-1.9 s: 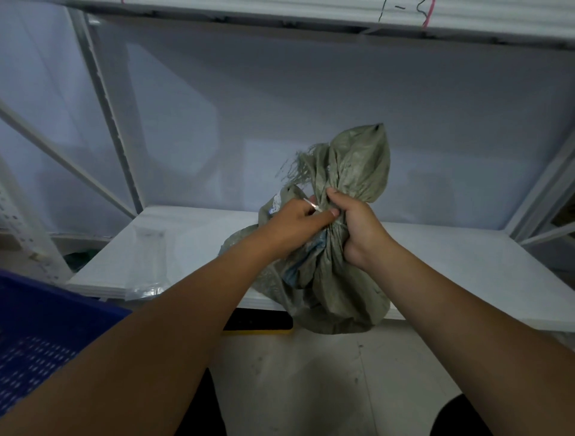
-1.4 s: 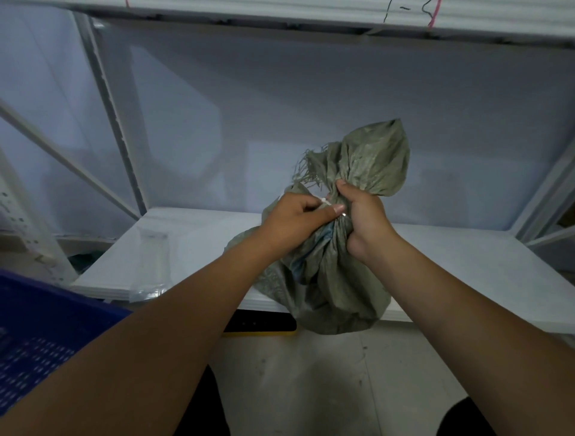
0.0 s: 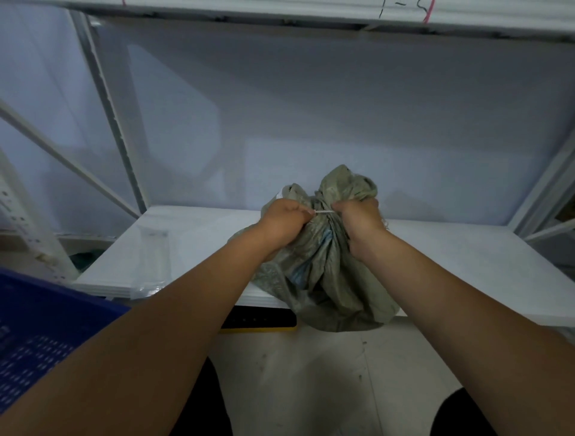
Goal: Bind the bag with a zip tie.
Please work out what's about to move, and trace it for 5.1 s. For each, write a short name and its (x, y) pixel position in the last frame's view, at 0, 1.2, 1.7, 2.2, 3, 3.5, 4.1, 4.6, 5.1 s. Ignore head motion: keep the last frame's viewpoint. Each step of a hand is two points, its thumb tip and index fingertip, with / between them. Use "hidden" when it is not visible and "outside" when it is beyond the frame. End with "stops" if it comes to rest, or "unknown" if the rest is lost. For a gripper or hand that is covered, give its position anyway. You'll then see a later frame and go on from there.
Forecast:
green woven sack: (322, 258) (320, 256) (320, 256) (322, 257) (315, 253) (314, 254) (312, 251) (308, 248) (304, 247)
white zip tie: (323, 211) (326, 209) (324, 206) (322, 206) (305, 219) (302, 218) (299, 215) (300, 213) (291, 218)
left hand: (312, 212)/(318, 217) (303, 217)/(310, 218) (308, 213)/(314, 214) (307, 209)/(309, 216) (314, 202)/(312, 219) (319, 183)/(314, 205) (311, 184)/(306, 175) (296, 176)/(290, 171) (283, 176)/(289, 179)
right hand: (332, 207)/(346, 199) (312, 209)/(318, 200) (316, 208)/(321, 196) (323, 213)/(327, 211) (317, 213)/(318, 196) (295, 215)/(307, 200) (295, 211)/(287, 209) (294, 221)/(290, 207) (297, 208)/(282, 213)

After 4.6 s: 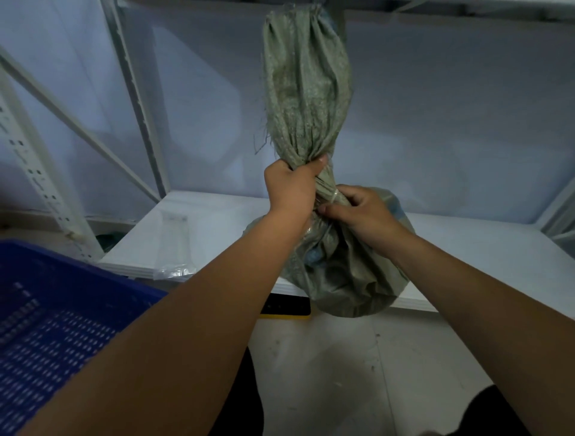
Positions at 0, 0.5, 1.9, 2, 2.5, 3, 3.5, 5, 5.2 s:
white zip tie: (327, 200) (318, 204) (325, 200) (337, 198) (342, 197) (334, 187) (337, 192) (335, 180) (328, 181)
left hand: (326, 162)/(320, 157) (311, 162)/(316, 165) (336, 176)/(332, 191) (341, 197)/(332, 206) (331, 199)/(334, 202) (323, 183)/(323, 187) (335, 194)/(312, 211) (329, 185)/(325, 186) (316, 180)/(312, 178)
right hand: (321, 207)/(317, 194) (325, 194)/(308, 199) (331, 190)/(344, 206) (338, 188)/(344, 205) (337, 204)/(337, 193) (339, 191)/(337, 199) (342, 196)/(351, 200) (341, 193)/(337, 185) (334, 198)/(330, 182)

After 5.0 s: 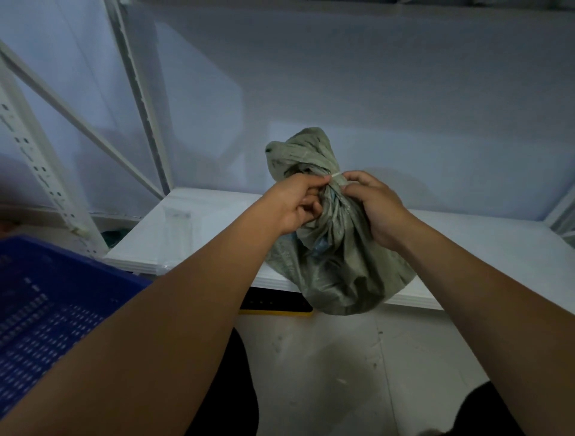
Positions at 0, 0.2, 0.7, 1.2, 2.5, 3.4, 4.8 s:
green woven sack: (334, 237) (334, 237) (336, 242) (334, 247) (335, 248) (338, 250) (336, 245)
white zip tie: (334, 175) (327, 177) (332, 181) (338, 189) (333, 198) (339, 192) (338, 206)
left hand: (328, 181)/(323, 181) (314, 176)/(311, 174) (313, 186)/(317, 195) (328, 194)/(336, 209) (318, 213)/(320, 221) (328, 193)/(323, 203) (325, 206)/(325, 213)
right hand: (340, 189)/(336, 181) (333, 194)/(329, 177) (351, 192)/(348, 182) (335, 190)/(349, 191) (335, 200)/(353, 201) (339, 189)/(346, 213) (334, 207)/(355, 217)

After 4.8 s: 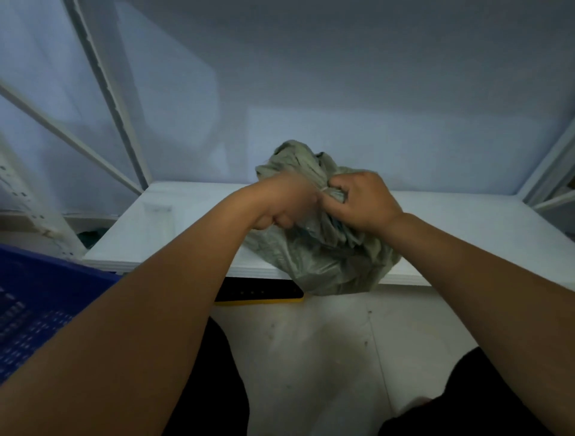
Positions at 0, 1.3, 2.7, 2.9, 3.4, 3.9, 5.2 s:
green woven sack: (323, 229) (328, 233) (326, 220) (326, 224) (329, 225) (331, 237) (327, 248)
white zip tie: (323, 190) (317, 188) (299, 184) (304, 180) (295, 209) (287, 237) (336, 228)
left hand: (310, 191)/(310, 198) (306, 186)/(308, 188) (288, 170)/(298, 175) (306, 144)/(311, 163) (325, 167)/(309, 169) (306, 194)/(315, 197) (329, 213)/(330, 174)
right hand: (320, 191)/(341, 200) (321, 187)/(336, 207) (307, 183)/(315, 190) (313, 176)/(316, 190) (302, 205)/(292, 205) (294, 212)/(308, 213) (332, 201)/(330, 187)

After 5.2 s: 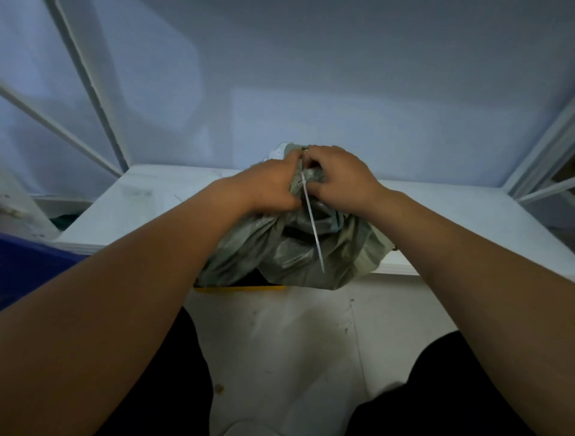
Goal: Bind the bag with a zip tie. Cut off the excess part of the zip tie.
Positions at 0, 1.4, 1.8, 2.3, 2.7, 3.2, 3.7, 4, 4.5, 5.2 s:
green woven sack: (301, 234) (306, 224) (316, 223) (314, 220) (315, 214) (318, 216) (318, 220) stops
white zip tie: (311, 214) (336, 97) (367, 100) (374, 177) (393, 199) (413, 223) (414, 226) (415, 224) (412, 223) (394, 218)
left hand: (303, 198)/(306, 158) (317, 151)/(311, 146) (342, 141)/(346, 148) (350, 181)/(352, 189) (373, 202)/(370, 211) (376, 229)/(376, 231) (374, 232)/(377, 235) (376, 231)/(378, 233) (377, 230)/(379, 232) (375, 224)/(377, 228)
right hand: (307, 186)/(306, 171) (312, 140)/(319, 154) (349, 125)/(343, 152) (413, 174)/(403, 175) (408, 210)/(406, 208) (397, 258)/(402, 243) (392, 263)/(397, 244) (390, 262)/(395, 243) (397, 264)/(406, 263) (393, 245)/(398, 249)

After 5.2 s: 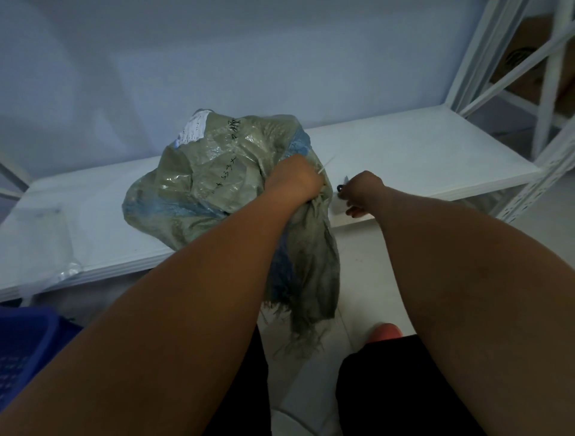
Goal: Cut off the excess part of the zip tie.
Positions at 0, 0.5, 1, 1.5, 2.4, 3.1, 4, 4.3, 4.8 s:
green woven sack: (244, 191) (251, 201) (206, 207) (178, 216) (190, 214) (184, 203) (183, 211) (188, 205) (192, 194)
white zip tie: (325, 165) (251, 103) (139, 47) (86, 28) (121, 23) (129, 13) (167, 87) (164, 92) hidden
black-handled scissors: (343, 186) (274, 89) (110, 87) (44, 80) (65, 77) (64, 17) outside outside outside
left hand: (308, 178)/(310, 182) (251, 138)/(254, 149) (171, 113)/(177, 124) (126, 118)/(129, 129) (136, 114)/(153, 114) (130, 94)/(141, 103) (170, 122)/(162, 93) (180, 148)/(177, 109) (149, 131)/(138, 132)
right hand: (339, 194)/(346, 197) (292, 88)/(285, 109) (176, 104)/(189, 120) (126, 105)/(161, 104) (148, 127)/(155, 118) (96, 54)/(148, 74) (168, 53)/(179, 41) (156, 43)/(170, 34) outside/(194, 18)

